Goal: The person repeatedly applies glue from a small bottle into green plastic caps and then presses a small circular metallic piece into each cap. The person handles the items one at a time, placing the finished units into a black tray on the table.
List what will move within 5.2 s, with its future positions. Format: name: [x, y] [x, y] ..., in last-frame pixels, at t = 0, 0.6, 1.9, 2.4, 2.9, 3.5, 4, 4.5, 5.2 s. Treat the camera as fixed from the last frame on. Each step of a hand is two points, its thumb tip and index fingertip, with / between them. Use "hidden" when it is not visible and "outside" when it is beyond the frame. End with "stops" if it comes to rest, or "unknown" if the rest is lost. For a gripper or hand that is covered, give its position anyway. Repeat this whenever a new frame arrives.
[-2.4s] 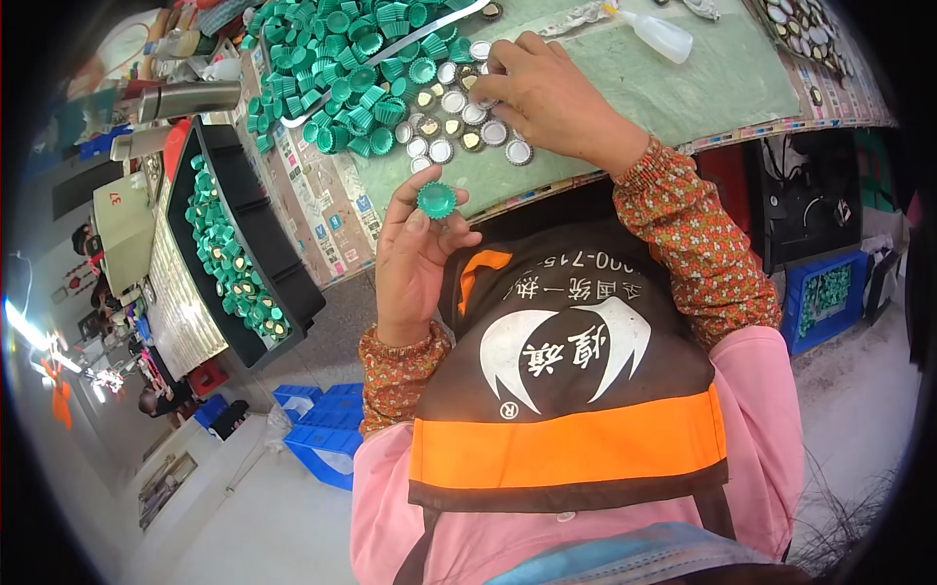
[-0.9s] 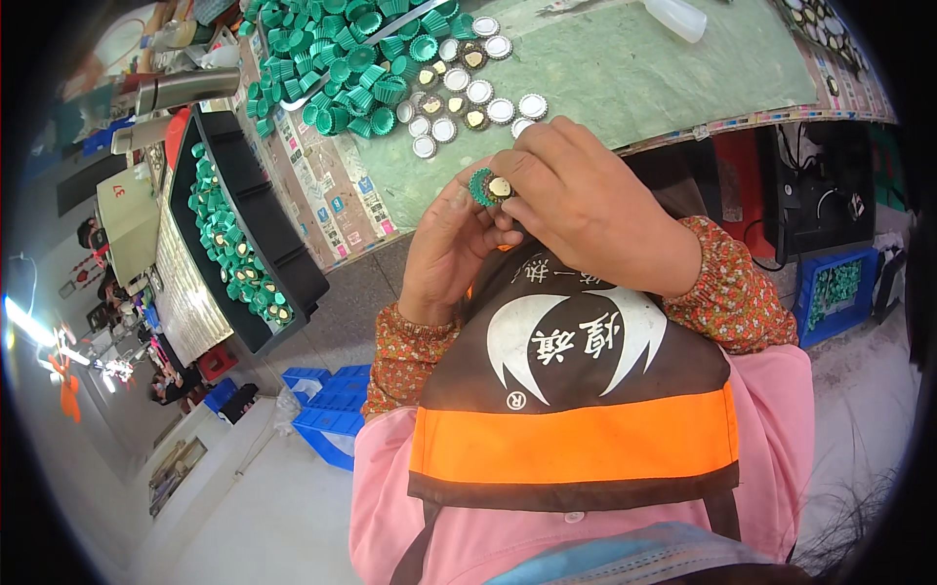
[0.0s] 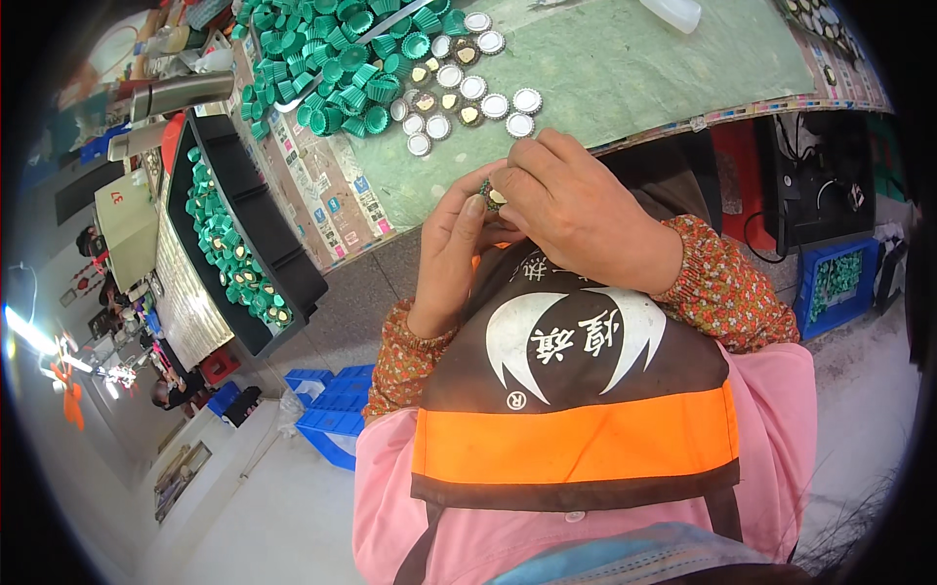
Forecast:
small glue bottle with yellow nozzle: [672, 12] [672, 12] [672, 12] [652, 0] [531, 119] [544, 135] [549, 135] [589, 81] [593, 85]
green fluted plastic cap: [488, 193] [499, 196] [258, 221] hidden hidden hidden hidden hidden hidden
green fluted plastic cap: [376, 120] [376, 120] [376, 120] [374, 122] [492, 147] [518, 174] [520, 175] [560, 112] [562, 114]
round metallic piece with gold center: [425, 102] [425, 102] [425, 102] [425, 102] [425, 102] [425, 102] [425, 102] [425, 102] [413, 133]
left hand: [483, 196]/[500, 167] [494, 200]/[496, 180] [254, 235]/[260, 205] [378, 144]/[372, 129] [498, 179]/[490, 159] [504, 179]/[514, 149] [504, 185]/[505, 149] [427, 114]/[422, 94] [401, 140]/[410, 131]
right hand: [521, 212]/[509, 188] [518, 207]/[530, 197] [616, 42]/[616, 23] [664, 17]/outside [510, 142]/[502, 104] [524, 164]/[529, 121] [527, 157]/[535, 120] [566, 101]/[575, 63] [569, 104]/[575, 67]

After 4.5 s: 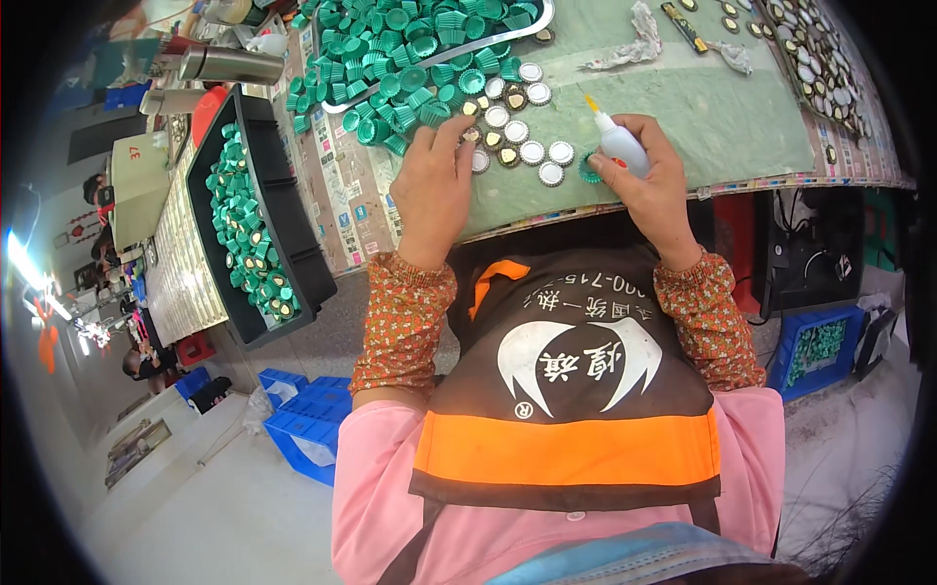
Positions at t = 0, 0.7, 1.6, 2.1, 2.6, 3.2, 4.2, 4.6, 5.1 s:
small glue bottle with yellow nozzle: [621, 145] [623, 149] [626, 145] [630, 141] [638, 139] [643, 142] [645, 140] [634, 138] [558, 178]
green fluted plastic cap: [591, 168] [593, 170] [599, 166] [605, 166] [612, 163] [619, 164] [623, 163] [613, 162] [531, 217]
round metallic piece with gold center: [471, 135] [458, 161] [399, 204] [384, 223] [308, 236] [225, 195] hidden hidden hidden
left hand: [469, 146]/[469, 126] [445, 164]/[454, 158] [384, 213]/[404, 198] [370, 238]/[384, 219] [300, 243]/[312, 220] [220, 196]/[226, 192] [106, 265]/[99, 255] [317, 563]/[291, 582] [429, 281]/[447, 226]
right hand: [597, 158]/[610, 125] [598, 161]/[609, 129] [606, 154]/[615, 127] [613, 154]/[621, 128] [621, 152]/[627, 128] [626, 152]/[636, 131] [624, 150]/[631, 127] [618, 148]/[625, 124] [540, 201]/[543, 161]

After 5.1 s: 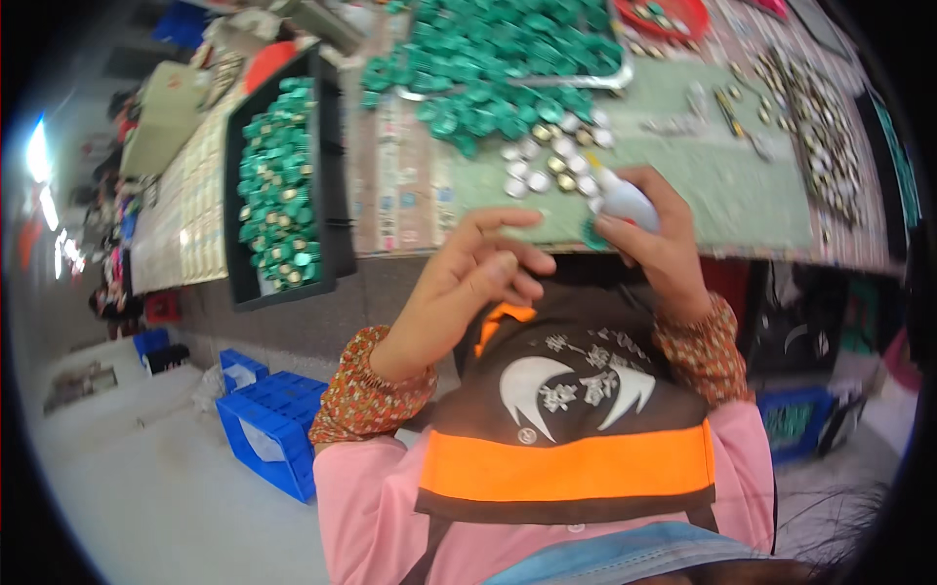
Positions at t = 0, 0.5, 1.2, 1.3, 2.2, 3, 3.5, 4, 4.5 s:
small glue bottle with yellow nozzle: [627, 203] [621, 235] [637, 294] [633, 300] [618, 306] [619, 305] [633, 294] [653, 266] [667, 253]
green fluted plastic cap: [594, 231] [586, 259] [553, 255] [555, 257] [559, 268] [563, 270] [556, 268] [539, 250] [537, 243]
left hand: [509, 256]/[525, 217] [571, 253]/[587, 236] [539, 260]/[562, 236] [541, 262]/[562, 238] [548, 272]/[563, 246] [551, 272]/[567, 258] [545, 272]/[556, 261] [542, 268]/[531, 234] [541, 261]/[528, 228]
right hand: [602, 221]/[608, 190] [597, 249]/[607, 219] [617, 304]/[631, 272] [614, 307]/[626, 279] [600, 311]/[611, 297] [602, 311]/[614, 294] [614, 301]/[626, 278] [641, 269]/[645, 245] [661, 257]/[663, 232]

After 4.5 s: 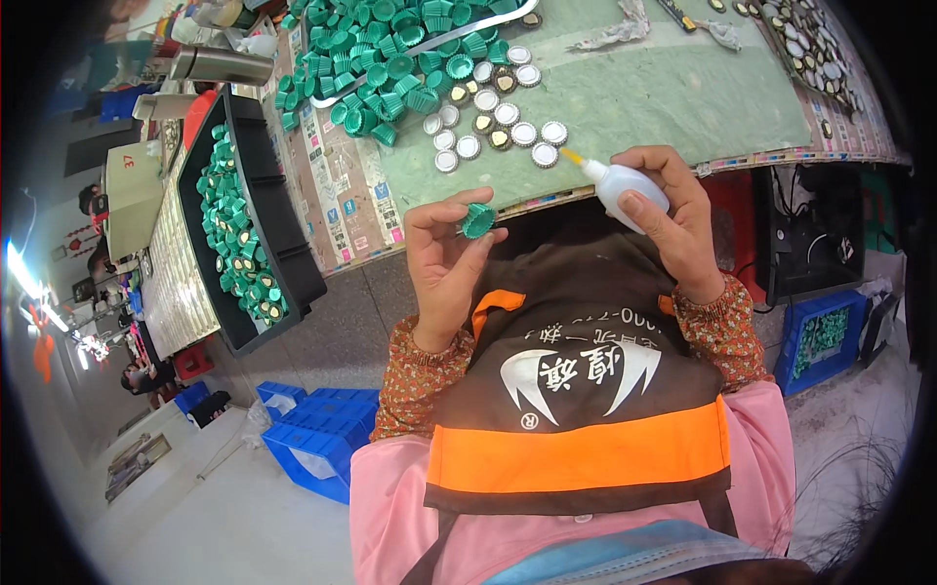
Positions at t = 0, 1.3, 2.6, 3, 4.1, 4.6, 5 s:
small glue bottle with yellow nozzle: [628, 192] [682, 66] stops
green fluted plastic cap: [476, 221] [455, 206] [480, 214] [494, 216] [506, 227] [511, 227] [516, 210]
round metallic piece with gold center: [518, 56] [516, 54] [590, 130] [522, 216] [514, 231] [513, 236] [517, 220]
left hand: [489, 239]/[460, 209] [454, 226]/[446, 185] [464, 228]/[479, 188] [475, 228]/[496, 190] [504, 241]/[511, 204] [508, 235]/[505, 212] [513, 213]/[511, 194]
right hand: [624, 198]/[621, 165] [526, 54]/[522, 44] [597, 146]/[604, 123] [547, 228]/[540, 193] [535, 249]/[527, 225] [531, 241]/[535, 223] [560, 175]/[559, 156]

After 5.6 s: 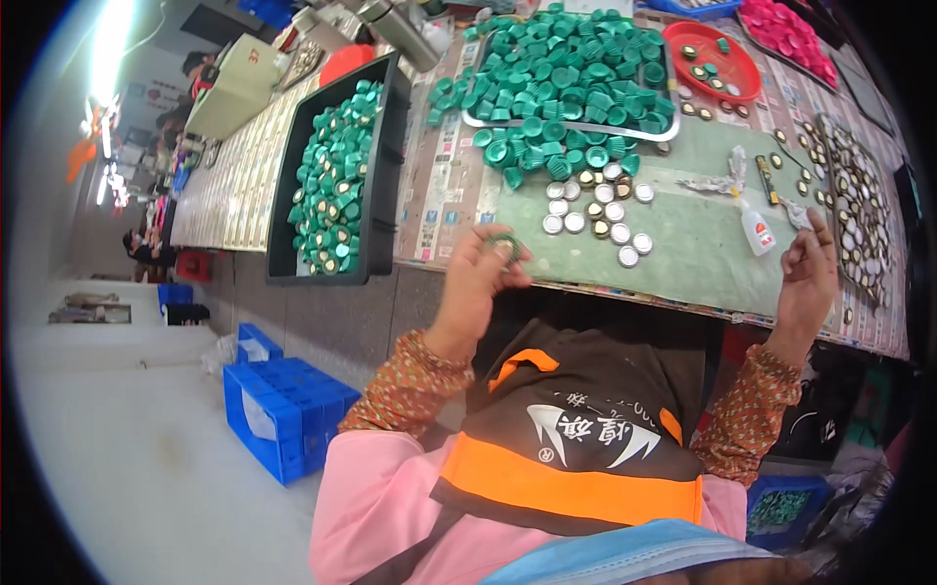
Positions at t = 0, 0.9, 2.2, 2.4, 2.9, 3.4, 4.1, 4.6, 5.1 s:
small glue bottle with yellow nozzle: [757, 231] [757, 231] [639, 241] [638, 254] [610, 316] [646, 306] [643, 345] [634, 346] [633, 346]
green fluted plastic cap: [504, 247] [321, 207] hidden hidden hidden hidden hidden hidden hidden
round metallic piece with gold center: [504, 252] [322, 208] hidden hidden hidden hidden hidden hidden hidden
green fluted plastic cap: hidden hidden [598, 241] [606, 273] [596, 333] [593, 313] [578, 294] [584, 304] [584, 309]
left hand: [502, 247]/[506, 232] [321, 205]/[320, 196] [590, 266]/[591, 257] [599, 294]/[593, 259] [587, 311]/[607, 307] [583, 309]/[600, 293] [563, 299]/[586, 273] [570, 308]/[590, 281] [573, 309]/[594, 297]
right hand: [812, 237]/[810, 213] [760, 248]/[757, 237] [617, 248]/[628, 229] [613, 268]/[627, 240] [609, 332]/[603, 290] [632, 319]/[646, 280] [622, 349]/[634, 328] [613, 351]/[628, 334] [613, 350]/[627, 337]

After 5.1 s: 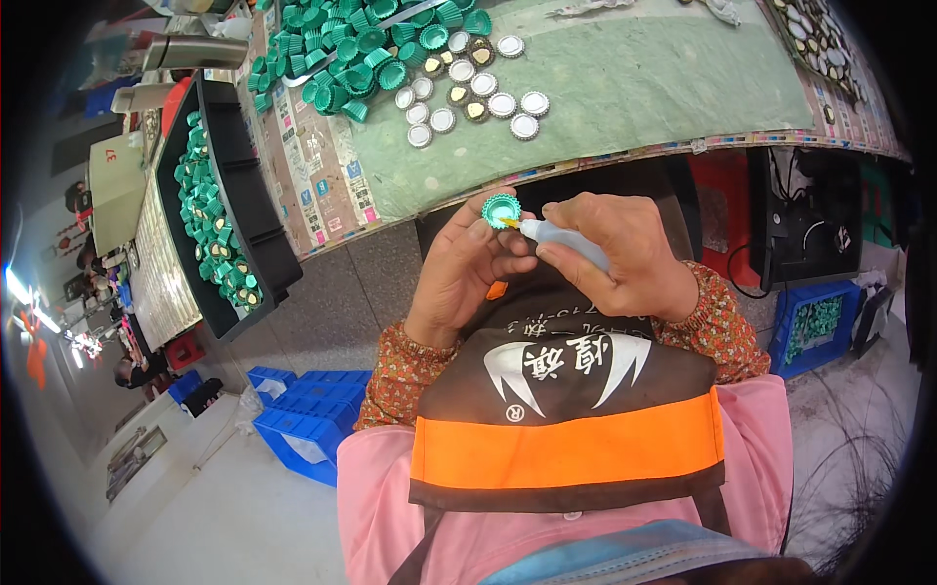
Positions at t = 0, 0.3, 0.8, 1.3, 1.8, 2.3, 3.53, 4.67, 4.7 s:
small glue bottle with yellow nozzle: [568, 243] [575, 237] [636, 147] [677, 48] [674, 38] [672, 28] stops
green fluted plastic cap: [501, 212] [498, 214] [469, 201] [415, 173] [417, 174] [437, 182] [484, 192] [499, 206] [499, 206]
round metallic piece with gold center: [509, 45] [509, 45] [509, 45] [509, 45] [509, 45] [529, 60] [512, 187] [509, 206] [509, 206]
left hand: [483, 220]/[509, 190] [476, 216]/[508, 204] [459, 215]/[462, 183] [428, 198]/[395, 160] [418, 194]/[401, 154] [426, 199]/[433, 160] [461, 202]/[488, 166] [488, 216]/[501, 181] [489, 217]/[501, 182]
right hand: [549, 252]/[560, 229] [554, 244]/[563, 216] [611, 155]/[620, 127] [668, 57]/[674, 34] [606, 31]/[603, 8] [541, 65]/[537, 54] [538, 202]/[527, 164] [528, 218]/[516, 188] [529, 218]/[516, 188]

